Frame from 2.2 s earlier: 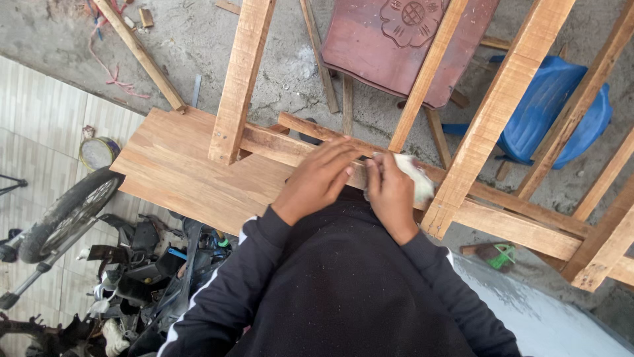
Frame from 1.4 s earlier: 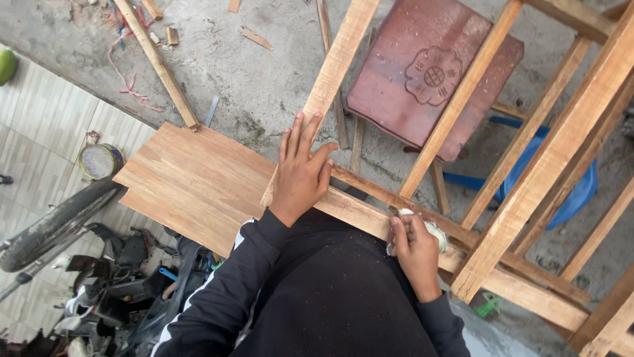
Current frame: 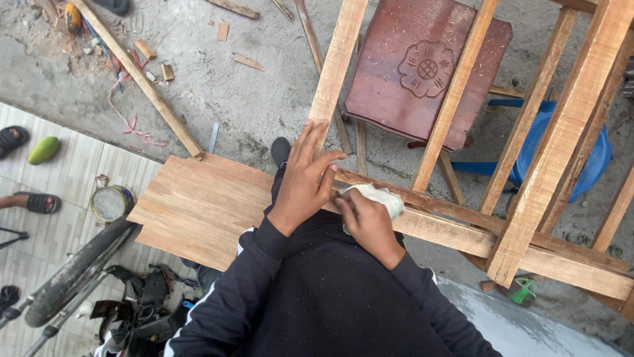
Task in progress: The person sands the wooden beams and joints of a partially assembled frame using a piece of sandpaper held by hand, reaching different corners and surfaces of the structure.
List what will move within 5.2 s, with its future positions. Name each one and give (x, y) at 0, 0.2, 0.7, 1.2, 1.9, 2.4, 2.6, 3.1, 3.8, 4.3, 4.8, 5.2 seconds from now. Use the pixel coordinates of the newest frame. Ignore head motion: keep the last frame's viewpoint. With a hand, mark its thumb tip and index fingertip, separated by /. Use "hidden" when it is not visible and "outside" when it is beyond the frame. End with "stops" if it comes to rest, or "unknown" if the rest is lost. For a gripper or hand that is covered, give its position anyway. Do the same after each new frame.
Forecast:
worn piece of sandpaper: (378, 199) (394, 200) (371, 196) (386, 208) (364, 206) (351, 194) (341, 186) (331, 183) (324, 140) (338, 99) (331, 94) (325, 90)
left hand: (333, 166)/(342, 157) (335, 162)/(334, 151) (328, 160)/(324, 160) (342, 156)/(330, 151) (344, 155)/(324, 147) (338, 144)/(335, 141) (347, 124)/(346, 121) (345, 124)/(338, 116) (373, 83)/(367, 82) (391, 30)/(385, 28) (385, 10)/(382, 14) (386, 8)/(377, 4)
right hand: (343, 200)/(346, 200) (353, 196)/(354, 202) (343, 181)/(339, 187) (365, 189)/(360, 196) (340, 184)/(335, 191) (318, 190)/(321, 195) (303, 189)/(304, 195) (294, 163)/(330, 180) (304, 130)/(336, 142) (323, 67)/(346, 106) (354, 68)/(330, 95) (360, 67)/(325, 97)

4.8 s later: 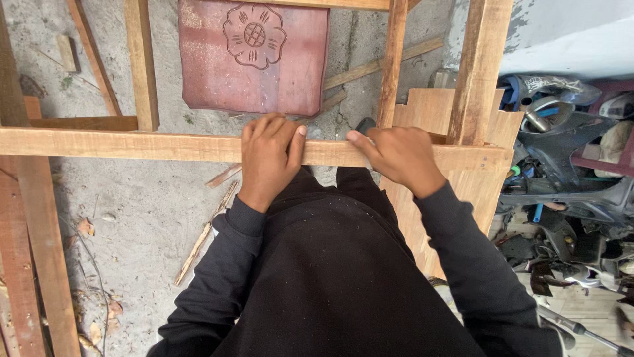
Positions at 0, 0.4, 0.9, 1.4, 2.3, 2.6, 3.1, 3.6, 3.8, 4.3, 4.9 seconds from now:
worn piece of sandpaper: (380, 156) (373, 161) (348, 151) (357, 137) (346, 137) (295, 133) (357, 143) (375, 130) (404, 122) hidden hidden
left hand: (302, 128)/(300, 128) (294, 126)/(287, 134) (291, 124)/(283, 133) (290, 121)/(284, 132) (249, 114)/(250, 116) (247, 113)/(247, 116) (256, 111)/(255, 116) (259, 125)/(256, 128) (264, 128)/(258, 130) (262, 123)/(254, 130) (216, 119)/(217, 118)
right hand: (352, 139)/(373, 154) (346, 133)/(373, 158) (338, 187)/(340, 140) (349, 142)/(342, 144) (328, 129)/(326, 145) (283, 120)/(294, 144) (363, 150)/(359, 131) (372, 144)/(378, 122) (381, 130)/(386, 118) (323, 135)/(335, 133) (313, 126)/(327, 142)

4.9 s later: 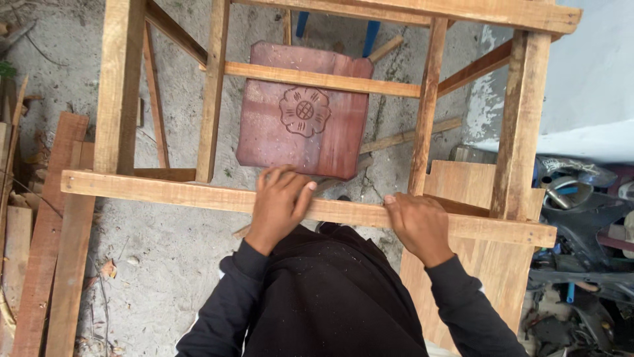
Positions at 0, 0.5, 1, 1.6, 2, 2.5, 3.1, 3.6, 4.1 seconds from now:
left hand: (311, 186)/(307, 184) (249, 168)/(243, 179) (239, 165)/(235, 177) (192, 181)/(196, 180) (108, 163)/(112, 164) (92, 160)/(93, 158) (77, 161)/(84, 155) (68, 149)/(83, 140) (84, 128)/(105, 122)
right hand: (388, 197)/(393, 210) (325, 191)/(336, 202) (286, 182)/(304, 201) (246, 183)/(273, 200) (205, 181)/(225, 188) (163, 170)/(188, 184) (133, 171)/(162, 184) (84, 159)/(98, 166) (103, 161)/(115, 167)

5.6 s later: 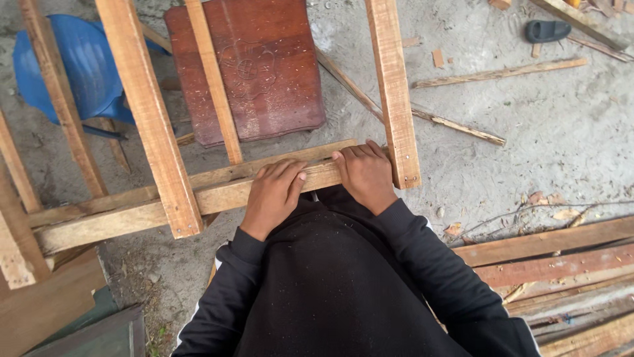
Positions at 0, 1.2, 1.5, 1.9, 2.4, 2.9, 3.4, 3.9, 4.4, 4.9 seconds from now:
worn piece of sandpaper: hidden (320, 159) (326, 159) (331, 155) (329, 143) (332, 159) (305, 158) (303, 156) (320, 165) (330, 162)
left hand: (303, 175)/(304, 164) (220, 177)/(218, 171) (223, 180)/(221, 172) (225, 175)/(221, 169) (226, 172)/(221, 168) (226, 170)/(221, 166) (227, 169)/(223, 168) (221, 171)/(217, 165) stops
right hand: (332, 154)/(341, 159) (321, 166)/(328, 158) (333, 172)/(327, 155) (339, 165)/(339, 154) (342, 146)/(345, 146) (338, 182)/(337, 175) (291, 185)/(289, 182) (311, 165)/(298, 148) (323, 202)/(322, 159) (328, 167)/(332, 150)

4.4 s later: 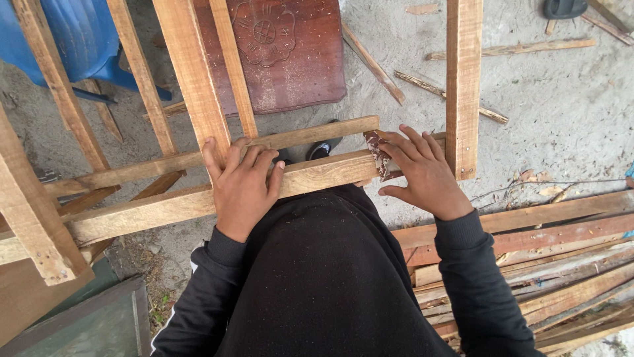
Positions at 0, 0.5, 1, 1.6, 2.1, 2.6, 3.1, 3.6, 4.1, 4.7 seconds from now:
worn piece of sandpaper: (378, 154) (386, 149) (380, 153) (323, 154) (282, 167) (277, 171) (291, 168) (306, 165) (314, 178) (309, 173)
left hand: (280, 161)/(272, 154) (280, 161)/(272, 154) (274, 163)/(273, 160) (265, 152)/(260, 149) (259, 151)/(256, 147) (260, 150)/(257, 150) (256, 156)/(257, 156) (260, 158)/(261, 161) stops
right hand: (379, 193)/(382, 147) (385, 155)/(387, 137) (379, 162)/(375, 137) (329, 161)/(318, 156) (294, 171)/(281, 164) (285, 172)/(280, 169) (265, 183)/(259, 173) (299, 178)/(297, 171) (292, 189)/(307, 175) (300, 173)/(313, 160)

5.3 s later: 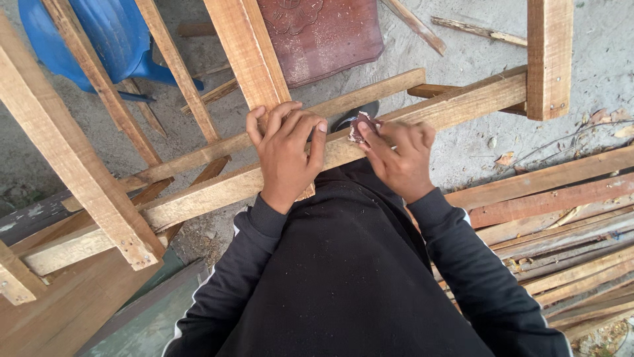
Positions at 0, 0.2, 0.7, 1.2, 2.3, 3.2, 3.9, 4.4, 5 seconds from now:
worn piece of sandpaper: (363, 129) (336, 131) (358, 123) hidden (407, 111) hidden hidden hidden hidden
left hand: (323, 121)/(323, 125) (325, 122)/(323, 125) (323, 122)/(322, 127) (325, 122)/(323, 126) (366, 147)/(364, 124) (297, 145)/(294, 105) (305, 138)/(314, 106) (313, 130)/(322, 119) (312, 133)/(323, 121)
right hand: (357, 144)/(361, 125) (329, 153)/(330, 145) (347, 135)/(361, 134) (427, 101)/(430, 110) (408, 112)/(417, 120) (336, 139)/(332, 137) (331, 142)/(324, 138) (332, 140)/(330, 138) (404, 106)/(404, 111)

